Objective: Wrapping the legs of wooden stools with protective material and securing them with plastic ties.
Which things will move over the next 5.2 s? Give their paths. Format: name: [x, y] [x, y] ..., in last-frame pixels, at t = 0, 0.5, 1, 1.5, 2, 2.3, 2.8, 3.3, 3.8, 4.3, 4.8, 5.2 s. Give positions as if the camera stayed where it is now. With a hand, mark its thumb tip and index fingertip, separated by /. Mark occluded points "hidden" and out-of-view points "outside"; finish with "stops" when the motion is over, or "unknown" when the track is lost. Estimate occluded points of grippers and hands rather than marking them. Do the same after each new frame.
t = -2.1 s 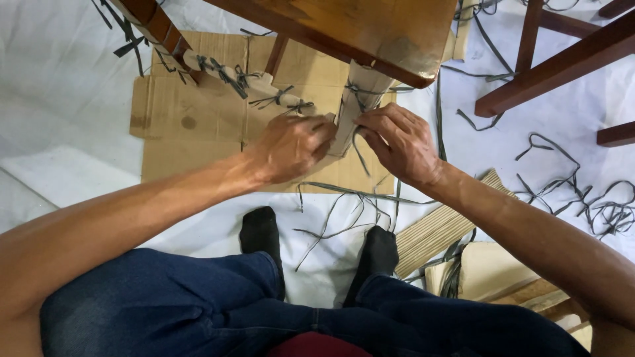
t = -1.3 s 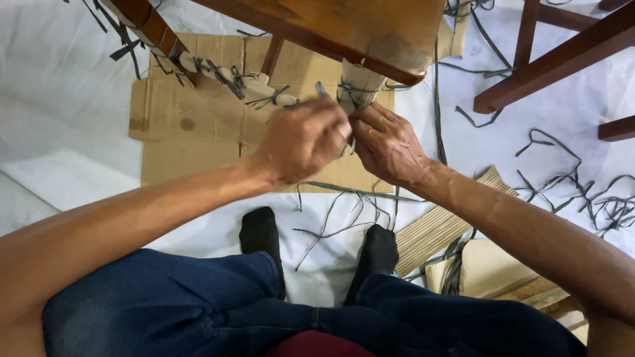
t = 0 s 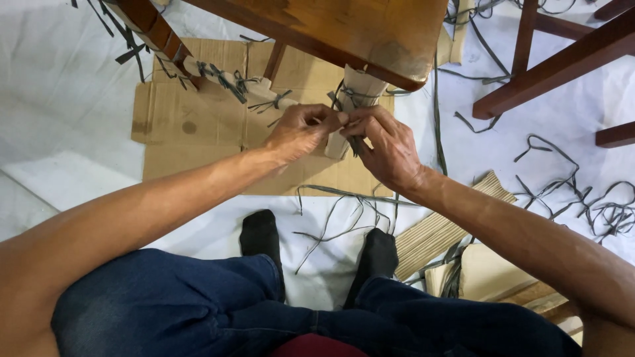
dark plastic tie strip: [344, 117] [339, 113] [347, 99] [350, 98] [350, 99] [351, 100] [341, 105] [350, 103] stops
left hand: [344, 119]/[340, 130] [314, 90]/[316, 99] [307, 63]/[311, 72] [308, 63]/[314, 65] [329, 88]/[326, 88] [337, 96]/[333, 99] [338, 96]/[341, 104] [339, 100]/[337, 110] [340, 100]/[337, 97] [340, 105]/[342, 99] stops
right hand: [349, 136]/[353, 130] [348, 136]/[358, 134] [356, 127]/[359, 129] [356, 107]/[353, 121] [355, 106]/[354, 116] [360, 107]/[350, 116] [335, 120]/[323, 131] [345, 106]/[333, 121] [344, 106]/[334, 122] [345, 106]/[336, 125] stops

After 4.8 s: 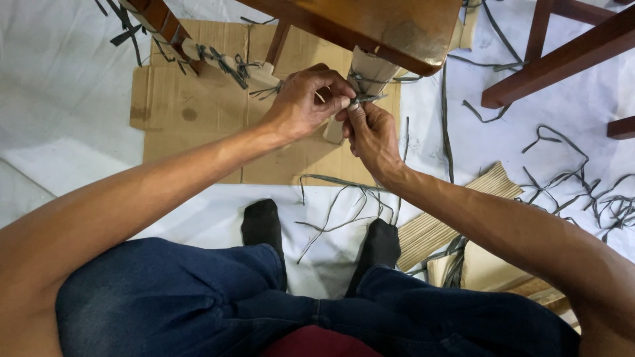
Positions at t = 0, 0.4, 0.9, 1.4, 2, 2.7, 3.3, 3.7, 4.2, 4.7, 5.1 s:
right hand: [352, 102]/[341, 121] [353, 102]/[344, 124] [353, 101]/[342, 124] [352, 102]/[340, 125] [353, 102]/[339, 124] [351, 103]/[339, 125] [350, 104]/[341, 125] [363, 124]/[374, 113] [359, 132]/[355, 117] [361, 133]/[354, 113] [362, 134]/[354, 108]

